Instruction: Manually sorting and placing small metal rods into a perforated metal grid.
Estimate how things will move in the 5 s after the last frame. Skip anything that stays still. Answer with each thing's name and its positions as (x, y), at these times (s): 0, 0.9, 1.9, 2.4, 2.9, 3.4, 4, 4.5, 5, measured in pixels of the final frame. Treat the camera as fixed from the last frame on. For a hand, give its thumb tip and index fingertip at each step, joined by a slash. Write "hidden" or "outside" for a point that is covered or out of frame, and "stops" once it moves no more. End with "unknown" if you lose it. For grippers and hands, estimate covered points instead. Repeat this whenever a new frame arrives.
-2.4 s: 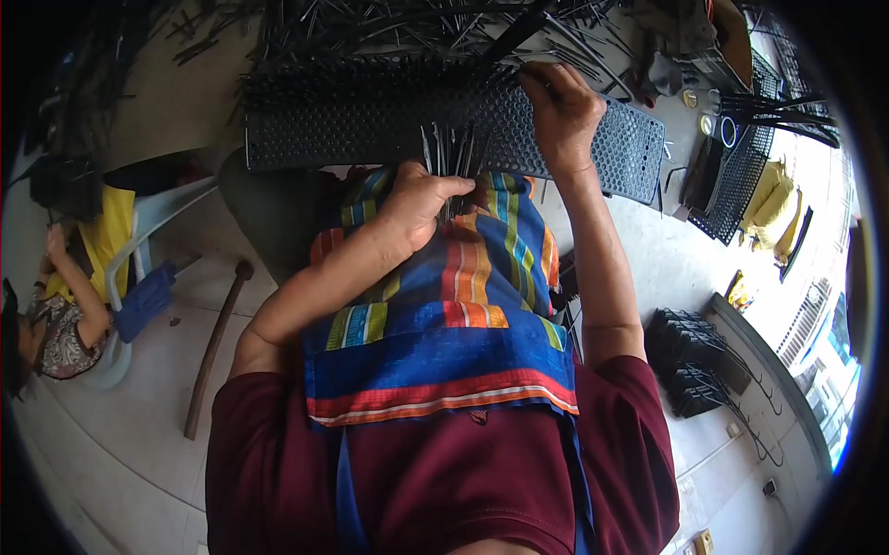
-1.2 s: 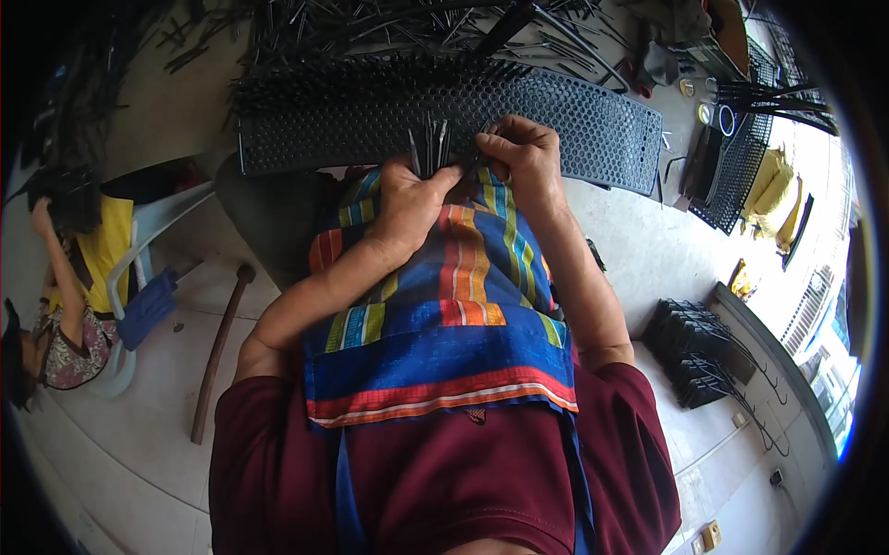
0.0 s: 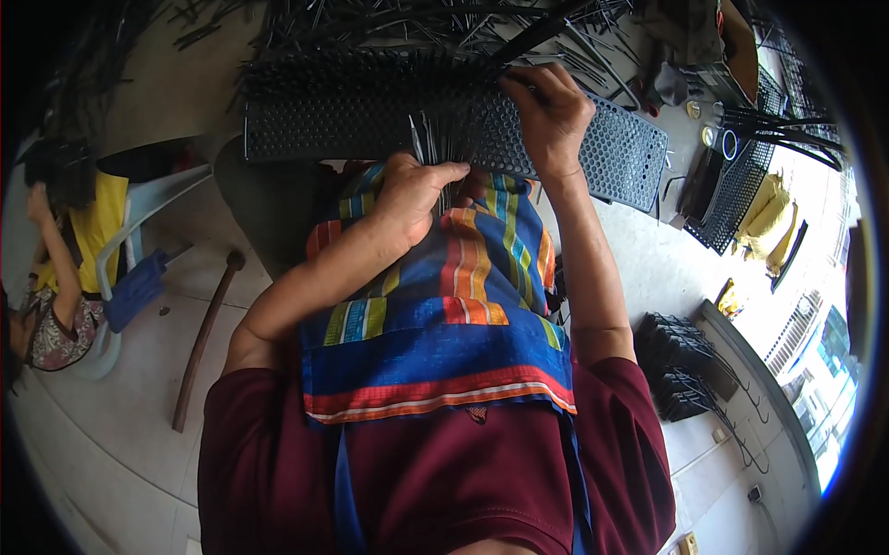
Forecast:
left hand: (466, 167)/(472, 172) (470, 175)/(477, 161) (470, 174)/(478, 178) (477, 181)/(484, 180) (476, 175)/(481, 174) (484, 181)/(487, 166) (463, 173)/(471, 170) (467, 174)/(471, 162) (459, 164)/(466, 154)
right hand: (515, 83)/(519, 73) (510, 109)/(512, 90) (551, 95)/(557, 87) (542, 89)/(546, 79) (535, 84)/(535, 71) (510, 139)/(508, 138) (534, 89)/(541, 82) (503, 91)/(504, 79) (533, 113)/(531, 107)

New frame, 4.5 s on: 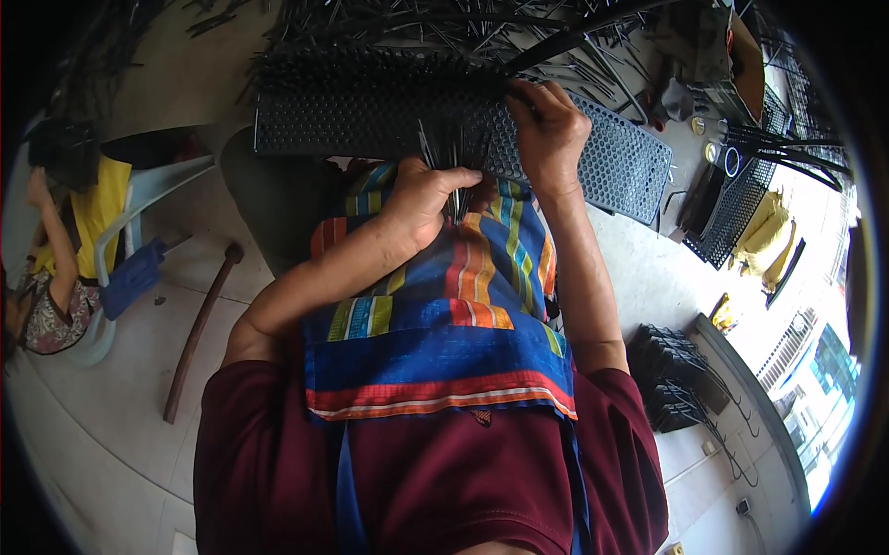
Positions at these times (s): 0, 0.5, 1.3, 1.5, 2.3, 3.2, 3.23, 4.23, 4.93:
bundle of thin black rods: (450, 155) (445, 157) (460, 160) (461, 159) (494, 156) (492, 171) (494, 170) (506, 161) (511, 164)
thin black rod: hidden (511, 147) (526, 96) hidden hidden hidden hidden hidden hidden
left hand: (475, 179)/(480, 168) (468, 169)/(475, 159) (482, 179)/(485, 176) (488, 180)/(491, 171) (508, 175)/(515, 169) (503, 190)/(512, 188) (505, 189)/(513, 186) (531, 179)/(538, 173) (519, 179)/(525, 173)
right hand: (515, 99)/(517, 88) (544, 122)/(542, 117) (538, 103)/(543, 93) (527, 122)/(536, 114) (534, 149)/(530, 155) (586, 108)/(588, 101) (583, 107)/(586, 100) (543, 147)/(544, 149) (608, 113)/(616, 109)

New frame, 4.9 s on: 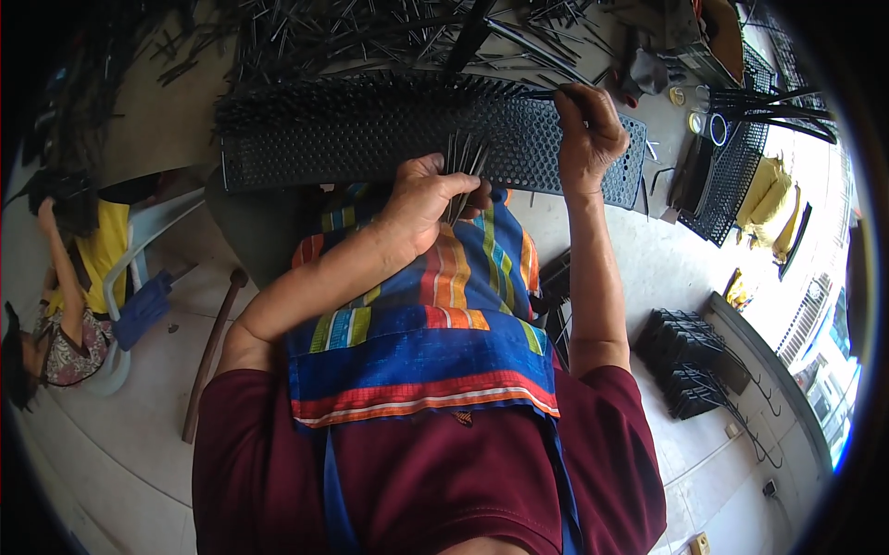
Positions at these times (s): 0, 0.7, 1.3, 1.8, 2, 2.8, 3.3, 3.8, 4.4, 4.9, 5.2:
bundle of thin black rods: (463, 166) (456, 168) (456, 162) (453, 163) (454, 163) (450, 162) (455, 159) (448, 160) (442, 160) (440, 159) (445, 152)
left hand: (473, 180)/(479, 172) (474, 178)/(476, 173) (472, 177)/(471, 171) (469, 180)/(470, 170) (469, 180)/(465, 174) (466, 181)/(475, 165) (466, 178)/(472, 172) (454, 172)/(464, 166) (456, 172)/(462, 166) (458, 168)/(464, 158) (463, 159)/(476, 156)
right hand: (559, 95)/(566, 89) (550, 88)/(553, 80) (538, 94)/(538, 75) (550, 88)/(552, 75) (539, 93)/(543, 78) (474, 161)/(478, 169) (482, 152)/(479, 153) (544, 102)/(546, 95) (507, 90)/(512, 77) (498, 111)/(502, 102) (508, 124)/(507, 123)

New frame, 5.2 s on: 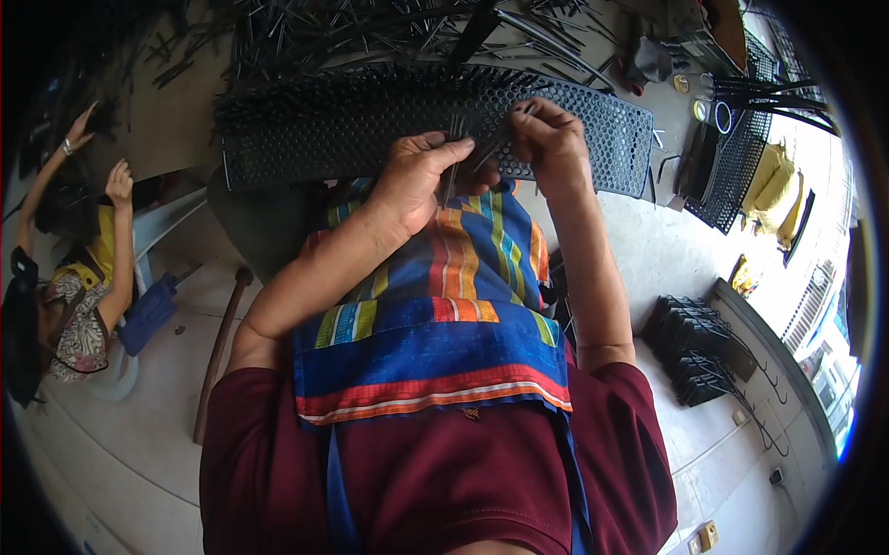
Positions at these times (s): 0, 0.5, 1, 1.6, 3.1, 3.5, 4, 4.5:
bundle of thin black rods: (453, 144) (459, 162) (465, 157) stops
thin black rod: (493, 144) (531, 87) (522, 79) hidden hidden hidden hidden hidden
right hand: (516, 115)/(514, 114) (552, 87)/(557, 78) (539, 85)/(542, 77) (534, 92)/(537, 81) (572, 80)/(574, 74) (567, 82)/(568, 74) (564, 84)/(567, 76) (554, 90)/(559, 80)

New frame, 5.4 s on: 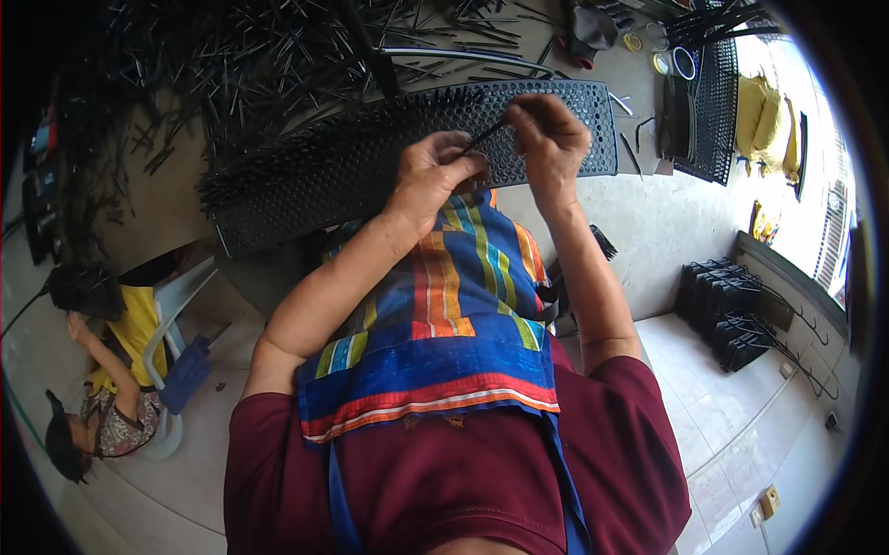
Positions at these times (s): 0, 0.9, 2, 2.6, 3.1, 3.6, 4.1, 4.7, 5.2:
left hand: (474, 154)/(478, 145) (465, 165)/(470, 152) (296, 42)/(294, 6) (288, 68)/(296, 13) (333, 54)/outside (317, 62)/(315, 10) (327, 56)/(326, 11) (324, 55)/(312, 12) (320, 57)/(320, 10)
right hand: (511, 111)/(511, 106) (502, 108)/(496, 78) (506, 127)/(508, 101) stops

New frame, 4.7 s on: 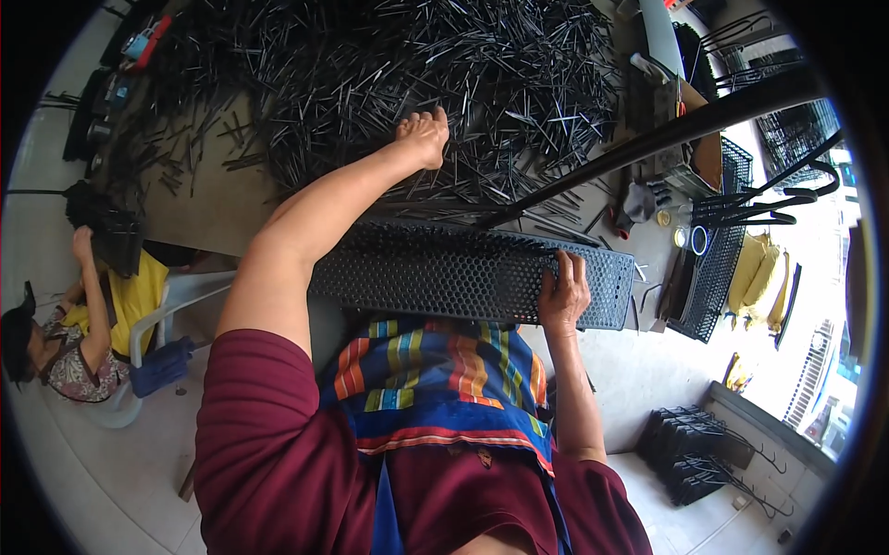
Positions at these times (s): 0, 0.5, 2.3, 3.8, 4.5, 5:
thick bundle of black rods: hidden hidden (449, 84) (348, 117) (231, 162) (239, 188)
left hand: (429, 155)/(435, 109) (429, 157)/(445, 113) (450, 51)/(439, 56) (366, 120)/(369, 118) (251, 157)/(239, 157) (259, 184)/(254, 185)
right hand: (551, 271)/(560, 252) (553, 271)/(562, 253) (463, 70)/(452, 88) (535, 108)/(554, 105) (468, 322)/(467, 315) (431, 325)/(431, 316)

